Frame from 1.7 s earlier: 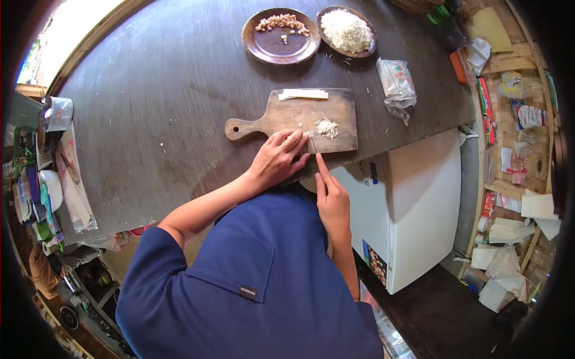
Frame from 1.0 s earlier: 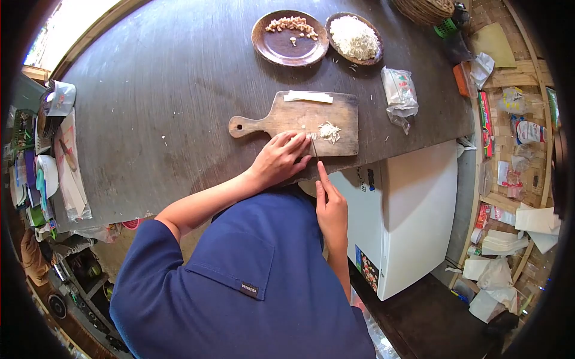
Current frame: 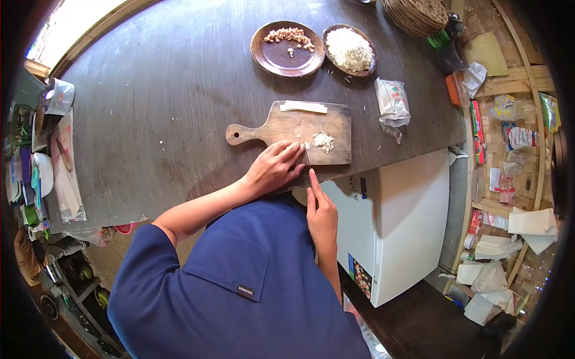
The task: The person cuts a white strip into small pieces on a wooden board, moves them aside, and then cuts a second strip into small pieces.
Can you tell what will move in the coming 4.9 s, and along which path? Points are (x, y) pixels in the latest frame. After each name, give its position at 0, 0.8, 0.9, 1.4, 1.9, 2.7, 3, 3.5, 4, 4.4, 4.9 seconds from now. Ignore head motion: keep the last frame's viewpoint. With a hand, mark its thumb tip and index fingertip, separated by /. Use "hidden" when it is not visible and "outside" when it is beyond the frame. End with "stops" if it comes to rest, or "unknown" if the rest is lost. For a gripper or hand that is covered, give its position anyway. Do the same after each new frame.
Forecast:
right hand: (309, 191)/(312, 170) (307, 177)/(310, 156) (307, 187)/(311, 166) (307, 187)/(311, 166) (307, 185)/(311, 165) (307, 187)/(310, 167) (309, 190)/(312, 169) (304, 179)/(309, 157) (302, 177)/(308, 156) (303, 179)/(307, 158) (303, 193)/(308, 172)

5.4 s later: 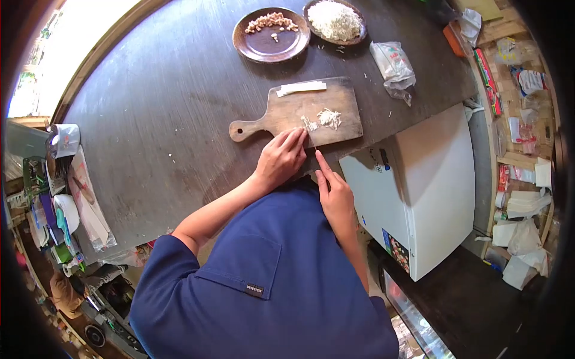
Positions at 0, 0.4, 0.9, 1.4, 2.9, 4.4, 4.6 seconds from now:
right hand: (318, 172)/(319, 150) (316, 169)/(317, 146) (316, 171)/(316, 149) (317, 169)/(318, 147) (314, 165)/(314, 141) (312, 163)/(311, 141) (316, 171)/(315, 149)

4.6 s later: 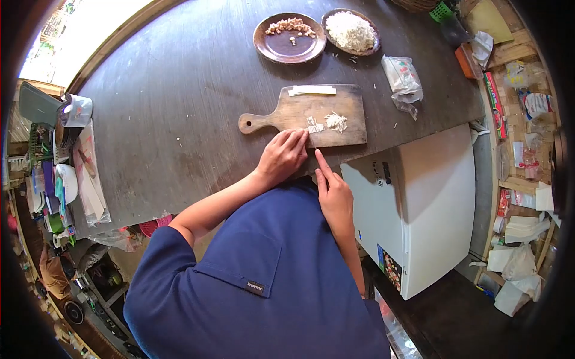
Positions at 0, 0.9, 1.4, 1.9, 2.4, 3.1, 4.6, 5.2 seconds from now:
white strip: (305, 131) (305, 130) (295, 131) (288, 123) (287, 124) (308, 133) stops
left hand: (302, 149)/(307, 130) (301, 147)/(305, 132) (296, 139)/(298, 131) (285, 128)/(284, 122) (283, 128)/(282, 123) (303, 143)/(305, 138) (297, 152)/(310, 131) (297, 152)/(310, 130)

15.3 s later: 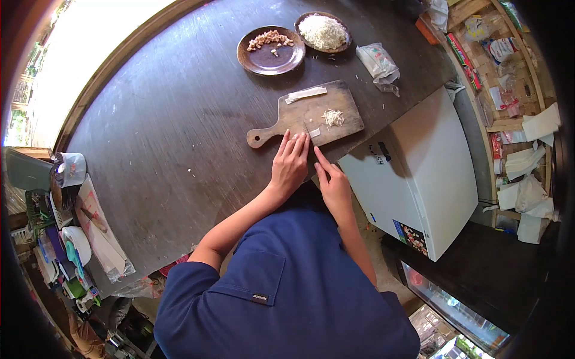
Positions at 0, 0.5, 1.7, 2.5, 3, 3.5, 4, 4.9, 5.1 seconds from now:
small kitchen knife: (312, 141) (312, 144) (309, 140) (307, 138) (309, 144) (311, 143) (313, 137) (331, 136) (336, 134)
white strip: (306, 136) (306, 136) (304, 136) (303, 136) (302, 137) (302, 136) (295, 135) (314, 135) (314, 133)
left hand: (303, 155)/(305, 134) (303, 156)/(305, 135) (303, 157)/(305, 136) (303, 157)/(303, 137) (301, 156)/(303, 137) (302, 156)/(304, 137) (291, 143)/(293, 135) (310, 146)/(315, 133) (311, 144)/(318, 132)
right hand: (315, 164)/(316, 146) (316, 168)/(316, 150) (314, 165)/(314, 146) (313, 163)/(312, 145) (314, 168)/(314, 150) (319, 166)/(318, 148) (325, 160)/(320, 146) (347, 156)/(340, 142) (350, 153)/(346, 140)

